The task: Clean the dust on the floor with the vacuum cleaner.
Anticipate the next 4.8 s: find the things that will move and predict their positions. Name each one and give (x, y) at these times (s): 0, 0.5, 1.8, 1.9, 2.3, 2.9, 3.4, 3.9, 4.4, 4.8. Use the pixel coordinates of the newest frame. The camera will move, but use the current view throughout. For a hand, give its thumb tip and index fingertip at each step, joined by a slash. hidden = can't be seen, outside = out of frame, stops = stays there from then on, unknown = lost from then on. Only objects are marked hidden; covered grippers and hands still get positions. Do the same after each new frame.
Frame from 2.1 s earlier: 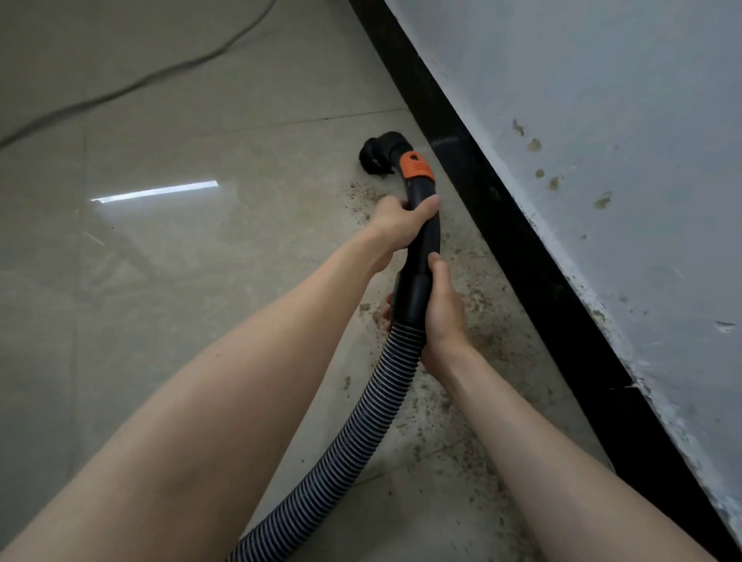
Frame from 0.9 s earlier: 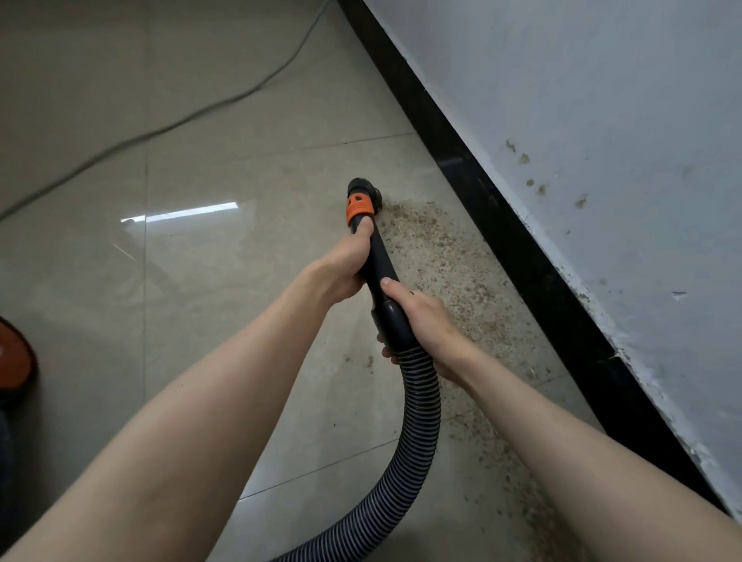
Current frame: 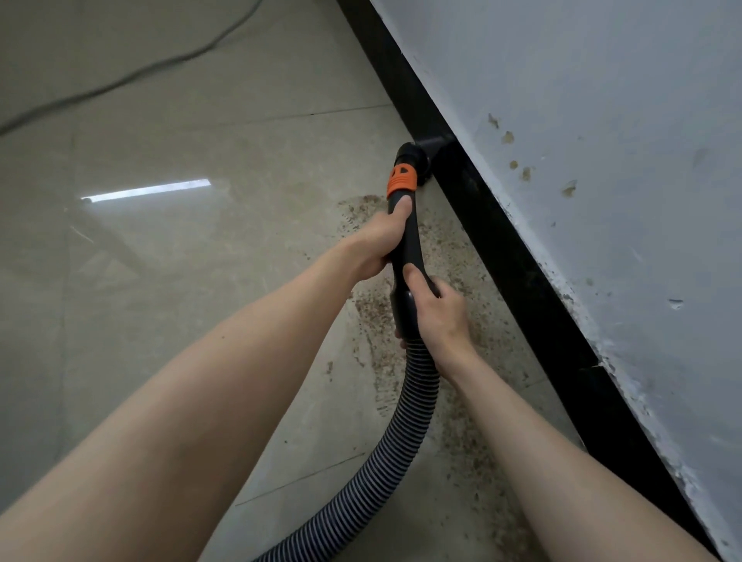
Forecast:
black vacuum hose with orange-collared handle and brush nozzle: (409, 255) (385, 221) (254, 347) (270, 357) (321, 405) (348, 462) (349, 398) (325, 327) (338, 293) (360, 356)
left hand: (406, 198)/(411, 228) (388, 162)/(382, 185) (239, 267)/(245, 295) (256, 276)/(260, 304) (312, 326)/(315, 350) (344, 371)/(348, 396) (340, 322)/(342, 342) (313, 260)/(318, 288) (330, 234)/(331, 263) (357, 293)/(359, 320)
right hand: (402, 263)/(396, 291) (385, 226)/(376, 251) (245, 365)/(255, 406) (261, 380)/(273, 416) (315, 437)/(321, 468) (338, 495)/(348, 537) (328, 413)/(341, 441) (301, 332)/(318, 358) (315, 298)/(330, 328) (336, 366)/(350, 394)

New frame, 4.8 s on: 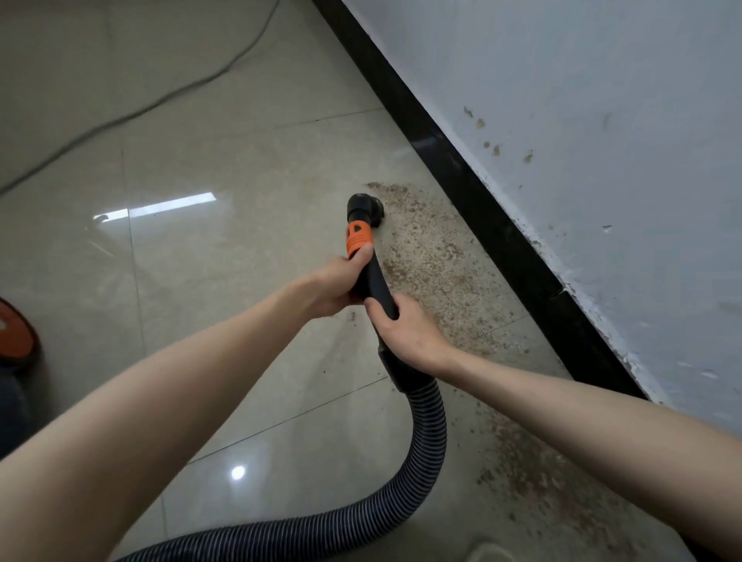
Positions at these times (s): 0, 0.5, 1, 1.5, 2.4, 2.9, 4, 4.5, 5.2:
black vacuum hose with orange-collared handle and brush nozzle: (380, 292) (406, 338) (374, 265) (380, 247) (418, 332) (421, 332) (388, 247) (423, 276) (417, 286)
left hand: (373, 246)/(376, 270) (399, 288)/(399, 309) (366, 221)/(366, 245) (375, 204)/(373, 228) (414, 278)/(412, 301) (423, 278)/(419, 301) (385, 206)/(385, 228) (427, 230)/(419, 254) (428, 240)/(421, 267)
right hand: (364, 295)/(376, 317) (391, 347)/(404, 370) (359, 265)/(370, 285) (365, 246)/(375, 267) (401, 333)/(413, 359) (406, 332)/(415, 355) (375, 246)/(387, 262) (407, 270)/(412, 291) (401, 279)/(406, 298)

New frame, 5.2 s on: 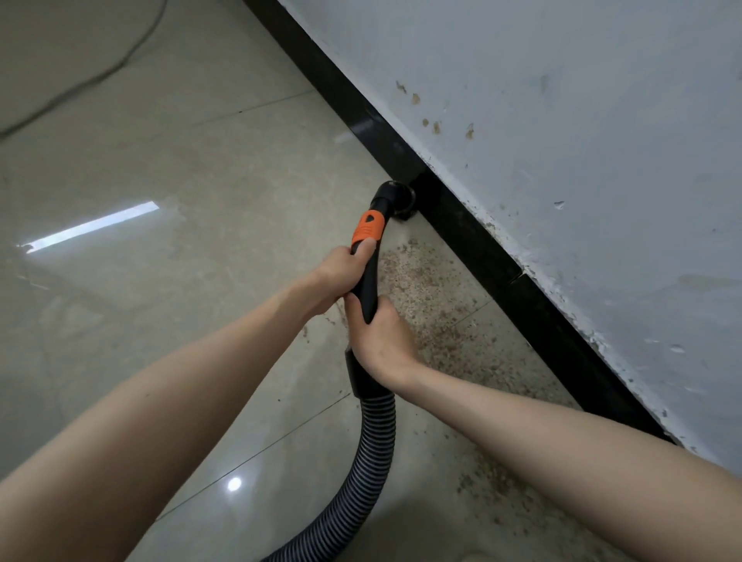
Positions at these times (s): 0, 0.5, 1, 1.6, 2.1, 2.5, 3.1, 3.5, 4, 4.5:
black vacuum hose with orange-collared handle and brush nozzle: (368, 292) (368, 284) (378, 307) (391, 367) (454, 421) (423, 382) (371, 364) (421, 400) (381, 401) (265, 462)
left hand: (373, 239)/(371, 268) (368, 233)/(369, 262) (381, 255)/(383, 283) (399, 306)/(394, 338) (461, 357)/(450, 380) (414, 309)/(419, 332) (369, 281)/(376, 304) (423, 316)/(425, 335) (377, 308)/(384, 330) (220, 356)/(245, 374)
right hand: (345, 290)/(357, 307) (348, 284)/(358, 299) (356, 305)/(369, 326) (369, 373)/(382, 391) (442, 432)/(446, 445) (401, 401)/(407, 427) (359, 398)/(368, 417) (408, 434)/(413, 460) (372, 441)/(381, 463) (264, 524)/(278, 548)

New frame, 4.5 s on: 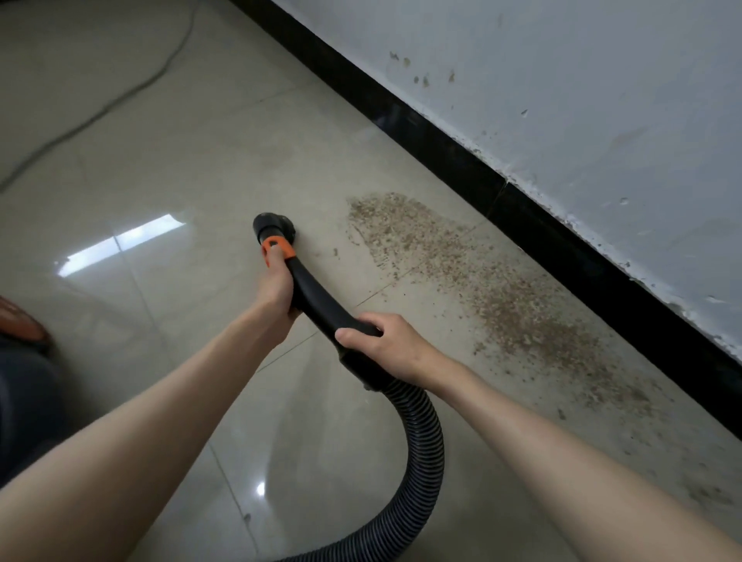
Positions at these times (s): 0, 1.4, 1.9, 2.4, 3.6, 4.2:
black vacuum hose with orange-collared handle and brush nozzle: (323, 308) (375, 361) (453, 412) (418, 338) (358, 274) (385, 255)
left hand: (280, 241)/(298, 263) (336, 311)/(348, 326) (429, 346)/(439, 369) (401, 283)/(410, 311) (342, 228)/(356, 253) (373, 211)/(385, 238)
right hand: (331, 330)/(343, 344) (369, 374)/(393, 394) (443, 437)/(463, 457) (403, 348)/(424, 366) (346, 281)/(375, 291) (375, 261)/(400, 268)

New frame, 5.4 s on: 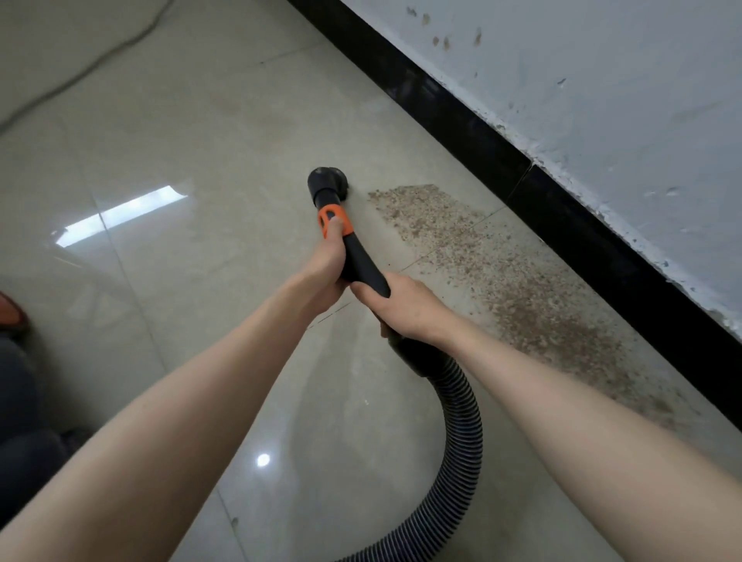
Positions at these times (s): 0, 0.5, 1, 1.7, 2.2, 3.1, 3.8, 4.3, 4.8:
black vacuum hose with orange-collared handle and brush nozzle: (364, 269) (412, 284) (460, 276) (419, 272) (382, 323) (486, 302) (434, 309) (430, 369) (475, 345)
left hand: (340, 219)/(357, 244) (390, 232)/(404, 259) (448, 224)/(455, 252) (416, 219)/(412, 245) (364, 264)/(369, 292) (495, 247)/(485, 277) (433, 252)/(427, 279) (414, 303)/(419, 330) (471, 286)/(463, 310)
right hand: (350, 282)/(373, 302) (397, 298)/(420, 320) (445, 283)/(461, 312) (405, 281)/(425, 300) (367, 339)/(400, 352) (472, 306)/(485, 333) (419, 316)/(441, 343) (415, 387)/(444, 412) (459, 357)/(481, 390)

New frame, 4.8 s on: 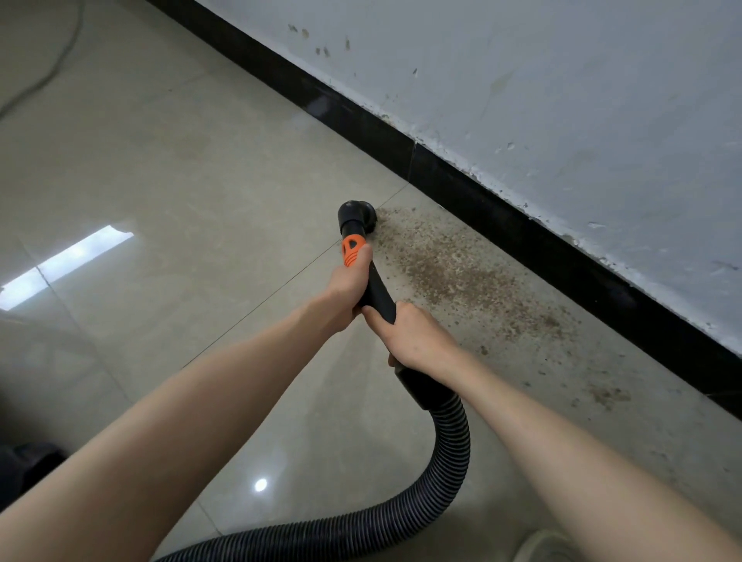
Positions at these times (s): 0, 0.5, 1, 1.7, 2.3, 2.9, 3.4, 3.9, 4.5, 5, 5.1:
black vacuum hose with orange-collared handle and brush nozzle: (379, 297) (421, 277) (430, 269) (346, 296) (365, 323) (435, 287) (469, 302) (510, 338) (504, 332) (370, 356) (366, 361)
left hand: (371, 249)/(372, 273) (418, 230)/(416, 254) (431, 224)/(428, 253) (331, 247)/(340, 274) (353, 270)/(357, 300) (427, 237)/(429, 268) (468, 251)/(462, 284) (515, 283)/(504, 319) (512, 273)/(503, 310) (349, 297)/(359, 329) (345, 300)/(353, 333)
right hand: (360, 305)/(385, 329) (404, 282)/(420, 309) (413, 275)/(427, 304) (327, 305)/(355, 326) (343, 329)/(375, 354) (422, 287)/(442, 316) (454, 302)/(474, 332) (491, 336)/(510, 371) (485, 333)/(507, 367) (351, 366)/(391, 391) (345, 372)/(385, 396)

